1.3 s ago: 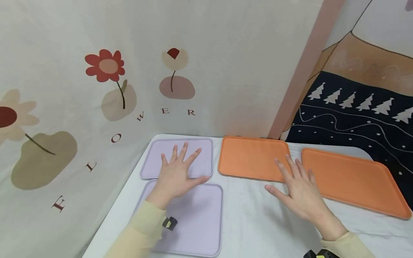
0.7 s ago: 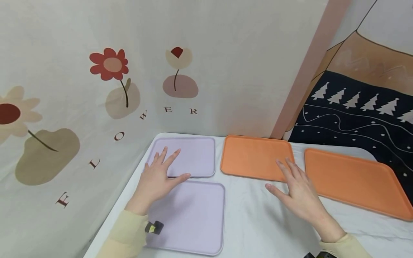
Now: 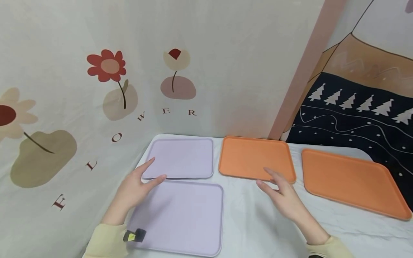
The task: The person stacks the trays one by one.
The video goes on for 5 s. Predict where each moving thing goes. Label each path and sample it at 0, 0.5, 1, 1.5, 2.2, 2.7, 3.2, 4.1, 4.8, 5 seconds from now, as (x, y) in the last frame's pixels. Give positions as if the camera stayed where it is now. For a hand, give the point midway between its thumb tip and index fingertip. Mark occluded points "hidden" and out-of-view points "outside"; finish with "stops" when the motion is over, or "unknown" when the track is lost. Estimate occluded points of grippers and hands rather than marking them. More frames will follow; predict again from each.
left hand: (152, 166) (143, 174) (135, 182) (134, 187) (136, 190) (136, 194) (136, 197) (133, 201) stops
right hand: (256, 173) (243, 178) (236, 184) (227, 192) (220, 199) (218, 202) (218, 205) (216, 210) stops

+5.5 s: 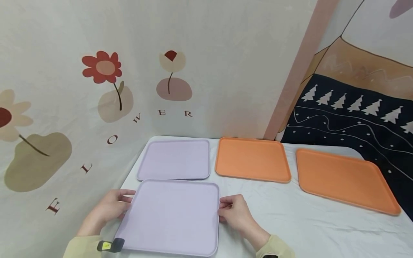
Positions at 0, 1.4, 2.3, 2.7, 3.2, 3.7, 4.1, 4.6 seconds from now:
lavender tray: (172, 217) (176, 207) (182, 202) (185, 201) (189, 198) (195, 197) (201, 196) (208, 194)
left hand: (126, 201) (125, 192) (127, 187) (128, 186) (132, 184) (137, 183) (142, 181) (149, 179)
right hand: (213, 208) (219, 195) (226, 188) (230, 187) (235, 183) (242, 179) (248, 178) (255, 177)

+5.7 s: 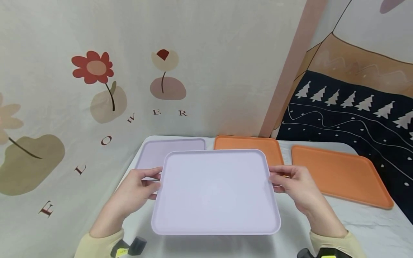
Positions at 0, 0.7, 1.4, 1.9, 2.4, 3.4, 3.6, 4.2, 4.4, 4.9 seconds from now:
lavender tray: (216, 192) (224, 192) (232, 194) (238, 196) (242, 199) (247, 206) (248, 208) (250, 213) (250, 214) (248, 218)
left hand: (156, 177) (164, 176) (173, 176) (179, 177) (184, 180) (191, 187) (193, 189) (195, 194) (195, 195) (195, 199)
right hand: (264, 173) (272, 174) (279, 176) (284, 180) (287, 185) (291, 193) (292, 194) (293, 200) (292, 202) (291, 206)

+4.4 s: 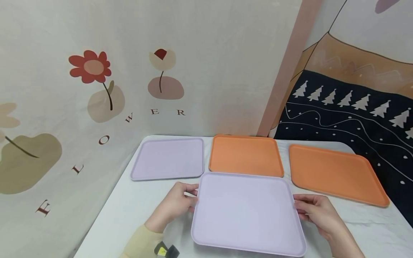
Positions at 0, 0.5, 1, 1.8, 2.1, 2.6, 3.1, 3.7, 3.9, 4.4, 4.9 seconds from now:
left hand: (192, 194) (192, 198) (194, 199) (195, 202) (195, 202) (195, 203) (195, 203) (195, 203) (195, 203) (195, 202) (194, 197)
right hand: (289, 201) (288, 204) (287, 205) (286, 207) (286, 208) (286, 209) (286, 209) (286, 210) (286, 209) (286, 210) (288, 207)

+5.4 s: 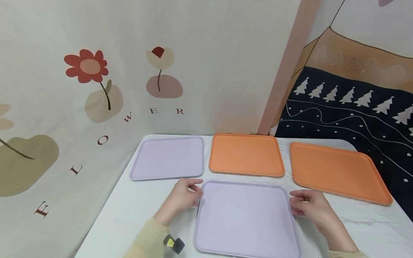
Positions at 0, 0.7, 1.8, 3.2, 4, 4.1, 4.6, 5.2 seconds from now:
left hand: (196, 189) (199, 176) (202, 163) (204, 153) stops
right hand: (287, 199) (284, 188) (280, 174) (281, 163) stops

